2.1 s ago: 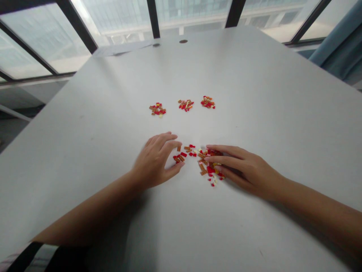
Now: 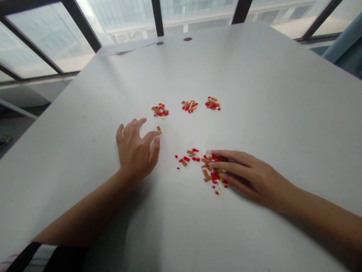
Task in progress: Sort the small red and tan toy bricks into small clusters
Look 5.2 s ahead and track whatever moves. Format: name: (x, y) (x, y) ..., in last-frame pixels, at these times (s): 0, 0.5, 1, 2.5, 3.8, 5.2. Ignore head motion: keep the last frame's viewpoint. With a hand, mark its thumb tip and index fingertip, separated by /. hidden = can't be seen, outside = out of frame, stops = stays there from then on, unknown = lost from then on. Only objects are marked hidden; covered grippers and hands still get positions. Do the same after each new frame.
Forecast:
left hand: (157, 137)/(160, 135) (173, 168)/(184, 164) (166, 158)/(170, 159) (172, 154)/(176, 138) (181, 169)/(188, 152) (180, 166)/(187, 149)

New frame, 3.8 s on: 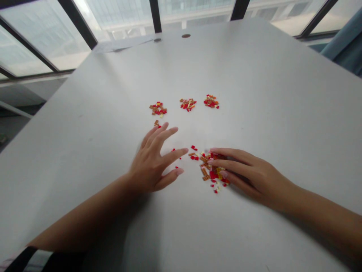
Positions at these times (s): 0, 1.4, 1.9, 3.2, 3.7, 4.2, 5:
thin tan brick: hidden (187, 153) (184, 161) stops
flat tan brick: (204, 172) (204, 172) (204, 172) (204, 172) (204, 171) (192, 171) (156, 132)
left hand: (180, 168)/(186, 151) (179, 165)/(186, 148) (180, 169)/(184, 159) (189, 195)/(194, 157) (193, 205)/(201, 165) (189, 194)/(192, 172) (155, 133)/(153, 133)

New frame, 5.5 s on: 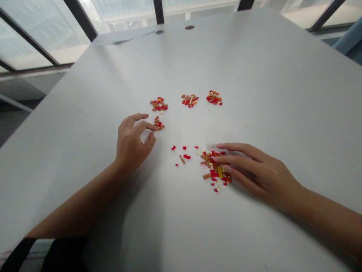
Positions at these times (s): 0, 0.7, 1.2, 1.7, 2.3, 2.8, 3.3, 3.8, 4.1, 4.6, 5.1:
flat tan brick: (206, 176) (206, 176) (188, 154) (155, 129) (155, 124) (154, 124) (154, 124) (154, 124) hidden hidden hidden
flat red brick: (214, 174) (214, 174) (214, 174) (214, 174) (215, 173) (205, 169) (201, 172) (201, 176) (188, 158) (151, 126) (152, 127)
left hand: (150, 133)/(154, 132) (205, 178)/(203, 172) (182, 149)/(182, 151) (150, 129)/(149, 128) (149, 128)/(151, 125) (190, 168)/(188, 164) (195, 167)/(194, 169) (198, 172)/(196, 173) (184, 153)/(184, 156) (146, 128)/(147, 127) (149, 129)/(149, 132)
right hand: (226, 167)/(214, 163) (228, 172)/(214, 169) (226, 176)/(210, 172) (226, 175)/(211, 171) (230, 173)/(215, 173) (225, 176)/(207, 171) (226, 174)/(208, 171) (228, 172)/(211, 169) stops

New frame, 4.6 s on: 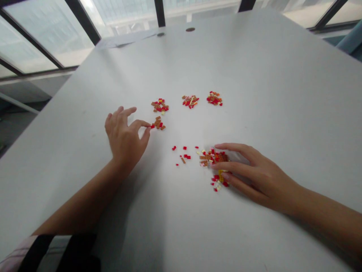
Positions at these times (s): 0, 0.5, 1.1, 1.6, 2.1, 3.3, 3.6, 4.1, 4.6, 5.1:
small tan brick: hidden hidden hidden hidden (192, 180) (189, 169) stops
long tan brick: (204, 158) (204, 158) (204, 158) (204, 158) (204, 158) (202, 161) (196, 160) stops
left hand: (148, 129)/(148, 127) (150, 130)/(150, 132) (157, 133)/(157, 135) (196, 189)/(201, 160) (194, 186)/(195, 164) (194, 180)/(199, 162) (193, 176)/(194, 160) (196, 187)/(195, 159) (189, 170)/(189, 169) (189, 167)/(186, 166)
right hand: (228, 173)/(212, 168) (227, 173)/(212, 168) (227, 172)/(213, 169) (228, 168)/(213, 163) (228, 167)/(213, 162) (226, 162)/(210, 152) (223, 165)/(208, 153) (228, 165)/(212, 158) (230, 163)/(216, 161) (229, 162)/(217, 161)

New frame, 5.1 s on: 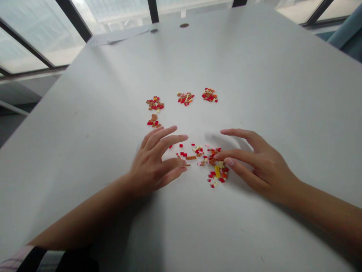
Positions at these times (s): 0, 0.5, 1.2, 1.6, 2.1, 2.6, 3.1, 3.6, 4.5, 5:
left hand: (186, 164)/(183, 164) (185, 163)/(183, 163) (183, 163)/(183, 164) (182, 161)/(182, 163) (183, 160)/(181, 164) (181, 159)/(182, 161) (181, 158)/(182, 159) (184, 163)/(189, 158) (189, 178)/(199, 162) (190, 178)/(198, 159)
right hand: (225, 158)/(213, 157) (227, 157)/(217, 159) (223, 164)/(206, 160) (226, 161)/(212, 159) (223, 164)/(207, 158) (223, 162)/(207, 153) (224, 158)/(209, 149) (227, 154)/(215, 152) (231, 149)/(222, 150) (229, 151)/(219, 153)

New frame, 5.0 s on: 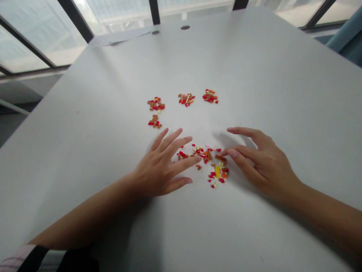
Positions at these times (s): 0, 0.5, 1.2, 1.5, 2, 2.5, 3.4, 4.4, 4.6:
right hand: (229, 152)/(219, 154) (227, 155)/(217, 156) (226, 160)/(219, 161) (225, 166)/(213, 166) (226, 160)/(219, 161) (229, 166)/(220, 168) (228, 159)/(225, 166) (228, 159)/(225, 165) (229, 158)/(221, 159)

